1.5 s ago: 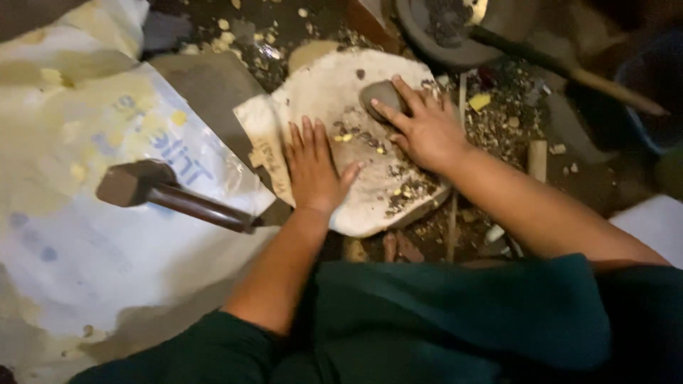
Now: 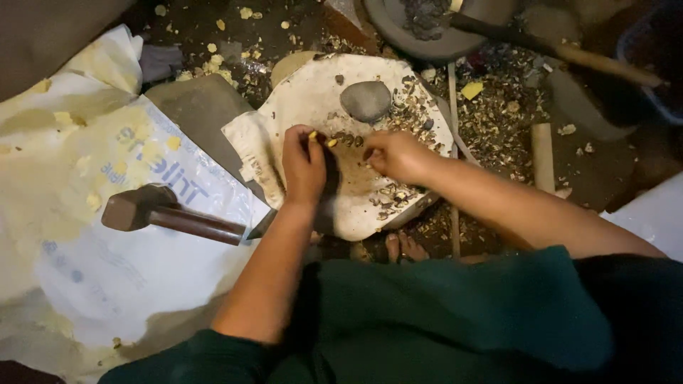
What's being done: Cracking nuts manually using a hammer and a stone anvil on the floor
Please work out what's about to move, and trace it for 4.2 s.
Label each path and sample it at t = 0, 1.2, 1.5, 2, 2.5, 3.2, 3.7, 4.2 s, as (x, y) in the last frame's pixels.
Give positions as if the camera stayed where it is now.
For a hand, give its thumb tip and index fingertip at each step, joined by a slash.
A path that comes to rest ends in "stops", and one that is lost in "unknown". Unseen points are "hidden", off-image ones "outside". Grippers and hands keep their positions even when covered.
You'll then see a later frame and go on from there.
square-headed hammer with brown handle: (162, 213) (162, 213) (162, 213) (162, 213) (147, 202) (171, 187) (39, 182) (85, 187)
small yellow nut kernel: hidden (377, 160) (359, 158) hidden hidden hidden hidden hidden
left hand: (316, 140)/(316, 132) (339, 136)/(345, 133) (351, 140)/(363, 147) (255, 174)/(265, 164) (64, 230)/(71, 217) (130, 208)/(107, 202) (137, 211)/(126, 207) (104, 231)/(94, 226)
right hand: (375, 166)/(368, 158) (378, 175)/(374, 167) (355, 164)/(345, 146) (352, 203)/(352, 186) (168, 211)/(171, 173) (188, 201)/(206, 181) (87, 197)/(106, 190) (116, 205)/(133, 177)

